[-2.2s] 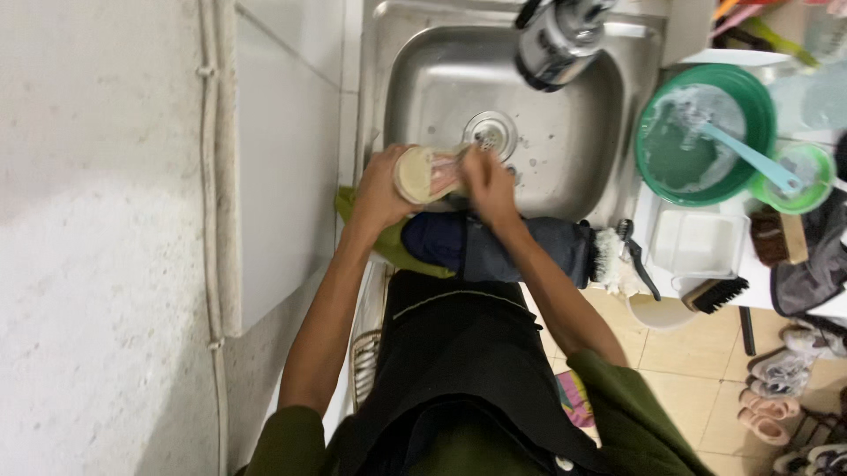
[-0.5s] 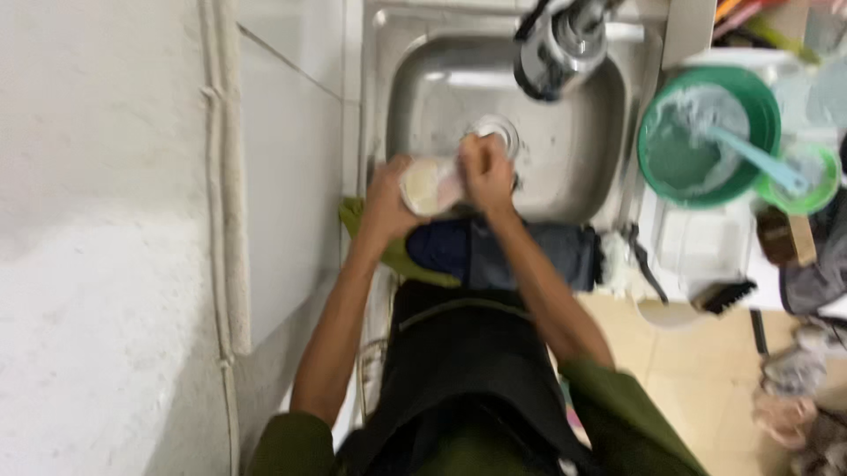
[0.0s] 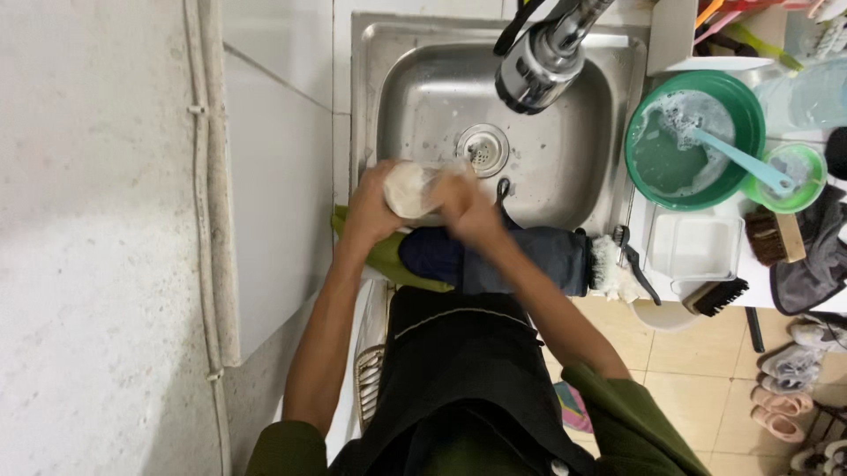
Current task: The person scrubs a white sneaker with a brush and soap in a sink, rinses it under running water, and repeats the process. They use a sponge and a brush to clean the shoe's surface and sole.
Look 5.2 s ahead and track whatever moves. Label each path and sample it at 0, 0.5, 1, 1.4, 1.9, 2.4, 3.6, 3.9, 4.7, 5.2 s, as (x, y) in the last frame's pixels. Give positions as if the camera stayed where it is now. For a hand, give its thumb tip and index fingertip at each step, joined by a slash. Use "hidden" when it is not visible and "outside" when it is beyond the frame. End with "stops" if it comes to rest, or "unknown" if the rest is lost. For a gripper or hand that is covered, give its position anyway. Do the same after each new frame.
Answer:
white and beige sneaker: (418, 189) (432, 191) (426, 187) (430, 179) (424, 191) (430, 183) (439, 184) (444, 165) (422, 201) (440, 209)
light wooden scrub brush: (453, 181) (470, 155) (413, 228) (407, 206) (480, 159) (371, 217) (482, 173) (496, 137) (449, 191) (461, 222)
left hand: (424, 219)/(406, 165) (428, 226)/(417, 173) (413, 213)/(398, 177) (417, 216)/(400, 179) (418, 226)/(390, 177) (404, 212)/(391, 176) (442, 231)/(447, 213) (459, 271)/(407, 197) (436, 250)/(420, 163) (466, 257)/(458, 181)
right hand: (433, 196)/(446, 171) (460, 143)/(473, 146) (397, 241)/(400, 215) (393, 224)/(404, 199) (466, 152)/(473, 151) (365, 229)/(374, 205) (474, 136)/(475, 147) (455, 158)/(486, 128) (451, 197)/(458, 194) (455, 244)/(472, 237)

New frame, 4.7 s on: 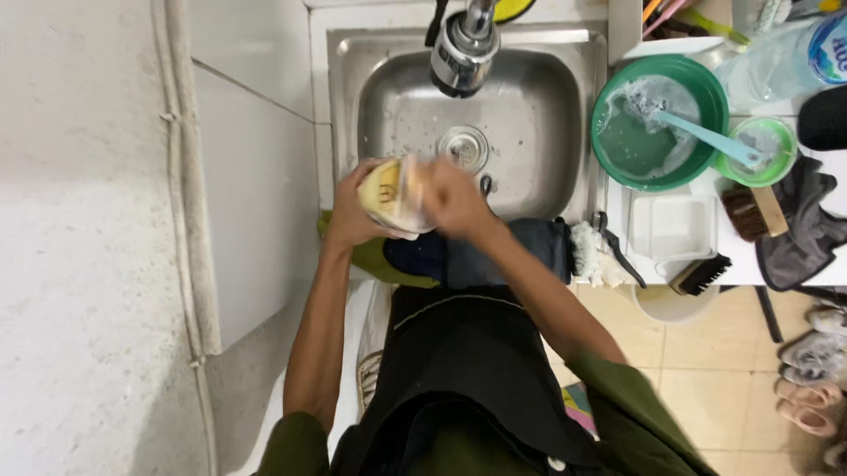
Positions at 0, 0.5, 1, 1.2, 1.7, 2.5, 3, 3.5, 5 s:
white and beige sneaker: (392, 196) (407, 200) (430, 195) (433, 192) (427, 199) (411, 203) (409, 195) (419, 193) (450, 201)
light wooden scrub brush: (417, 185) (426, 212) (445, 229) (442, 224) (436, 220) (449, 182) (425, 205) (462, 181) (488, 204)
left hand: (408, 241)/(388, 161) (434, 244)/(423, 174) (451, 234)/(439, 169) (458, 236)/(446, 166) (452, 234)/(442, 171) (426, 244)/(403, 176) (439, 236)/(416, 168) (434, 234)/(408, 161) (471, 237)/(459, 163)
right hand: (419, 190)/(427, 188) (422, 232)/(439, 226) (440, 243)/(445, 221) (437, 240)/(445, 209) (426, 241)/(431, 210) (440, 177)/(442, 171) (414, 221)/(427, 190) (451, 187)/(448, 180) (469, 217)/(474, 186)

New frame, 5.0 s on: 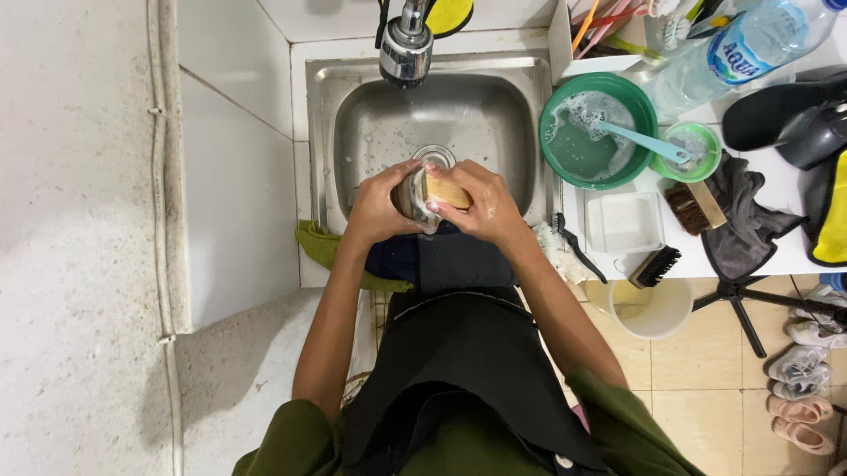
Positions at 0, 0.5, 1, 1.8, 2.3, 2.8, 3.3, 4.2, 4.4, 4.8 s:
white and beige sneaker: (416, 196) (413, 196) (400, 205) (411, 197) (409, 195) (409, 196) (401, 190) (419, 210) stops
light wooden scrub brush: (446, 190) (441, 207) (420, 190) (433, 184) (435, 194) (433, 190) (423, 189) (409, 172) (420, 180) (427, 172)
left hand: (436, 228)/(422, 161) (432, 234)/(422, 167) (422, 236)/(406, 171) (431, 231)/(415, 167) (438, 231)/(411, 165) (435, 232)/(411, 165) (428, 227)/(407, 160) (432, 237)/(419, 171) (438, 240)/(428, 173) (434, 241)/(422, 169)
right hand: (429, 203)/(433, 176) (433, 228)/(443, 209) (406, 205)/(414, 183) (424, 198)/(425, 175) (428, 206)/(422, 184) (422, 194)/(417, 175) (414, 204)/(416, 197) (396, 185)/(405, 169) (408, 202)/(417, 184) (417, 188)/(426, 170)

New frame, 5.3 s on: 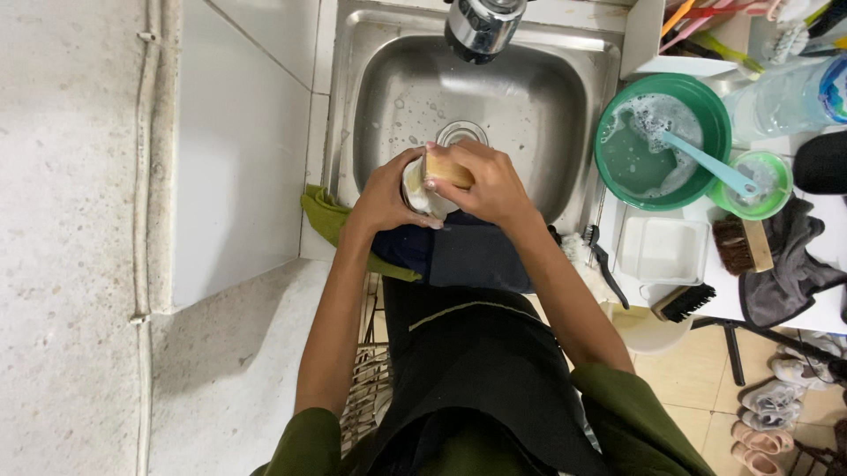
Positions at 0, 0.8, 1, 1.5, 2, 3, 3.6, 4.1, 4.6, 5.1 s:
white and beige sneaker: (423, 192) (427, 177) (437, 208) (409, 182) (391, 171) (401, 168) (396, 160) (406, 165) (426, 187) (394, 157)
light wooden scrub brush: (447, 168) (442, 211) (431, 184) (435, 164) (402, 155) (444, 143) (420, 146) (442, 139) (393, 124) (410, 162)
left hand: (444, 233)/(432, 148) (448, 224)/(439, 150) (453, 233)/(446, 171) (431, 230)/(418, 148) (424, 216)/(404, 141) (418, 209)/(397, 136) (414, 203)/(397, 132) (418, 206)/(410, 131) (434, 213)/(437, 148) (413, 204)/(409, 136)
right hand: (428, 180)/(430, 157) (428, 226)/(433, 198) (414, 204)/(426, 178) (437, 168)/(435, 168) (400, 170)/(398, 143) (444, 148)/(441, 149) (420, 158)/(415, 149) (446, 143)/(446, 141) (399, 151)/(405, 134) (413, 183)/(419, 168)

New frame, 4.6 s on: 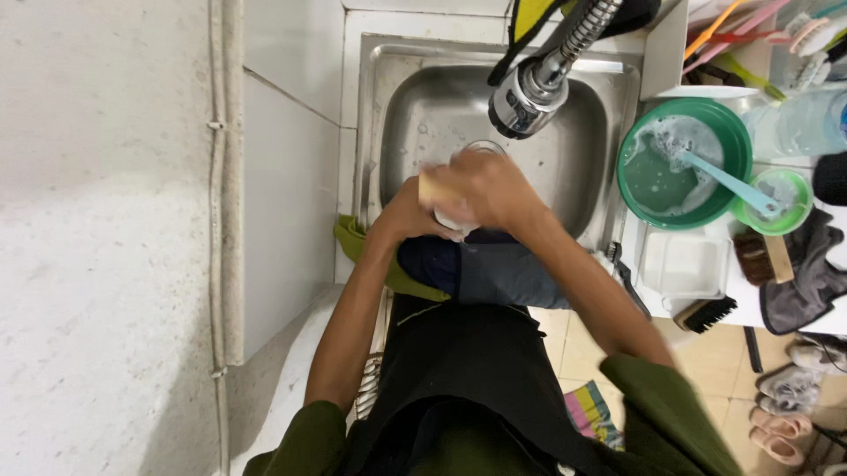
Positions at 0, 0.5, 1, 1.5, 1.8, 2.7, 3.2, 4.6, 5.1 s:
white and beige sneaker: (454, 218) (424, 194) (443, 210) (454, 181) (434, 151) (473, 192) (527, 196) (457, 200) (444, 192)
light wooden scrub brush: (437, 190) (441, 207) (478, 188) (508, 159) (485, 175) (510, 195) (524, 204) stops
thin black detail brush: (625, 276) (625, 276) (625, 276) (625, 276) (625, 276) (625, 276) (611, 258) (501, 210) (451, 222)
left hand: (463, 243)/(462, 180) (444, 239)/(436, 171) (455, 246)/(441, 188) (437, 171)/(421, 131) (408, 120)/(370, 133) (478, 209)/(448, 199) (538, 195)/(520, 145) (445, 229)/(456, 178) (434, 224)/(427, 170)
right hand: (432, 196)/(437, 178) (440, 214)/(445, 197) (480, 161)/(479, 171) (463, 169)/(499, 132) (484, 181)/(483, 173) (519, 200)/(523, 189) (621, 268)/(617, 266) (501, 206)/(481, 206) (466, 222)/(446, 223)

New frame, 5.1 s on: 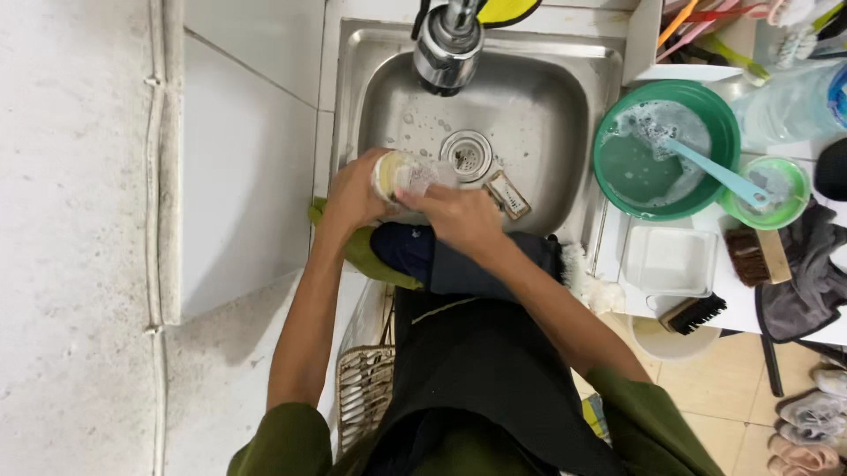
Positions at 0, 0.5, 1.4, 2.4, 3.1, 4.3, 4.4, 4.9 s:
white and beige sneaker: (413, 177) (396, 174) (393, 182) (388, 188) stops
thin black detail brush: (401, 197) (381, 180) (401, 191) (413, 164) (426, 150) (446, 177) (453, 202) (453, 162)
left hand: (402, 208)/(396, 154) (395, 205)/(388, 153) (387, 211)/(371, 159) (390, 216)/(368, 167) (389, 219)/(367, 172) (385, 217)/(358, 170) stops
right hand: (425, 202)/(405, 202) (399, 195)/(389, 188) (410, 205)/(408, 193) (428, 173)/(436, 188) (433, 162)/(431, 152) (450, 180)/(455, 171) (455, 213)/(458, 203) (456, 169)/(458, 163)

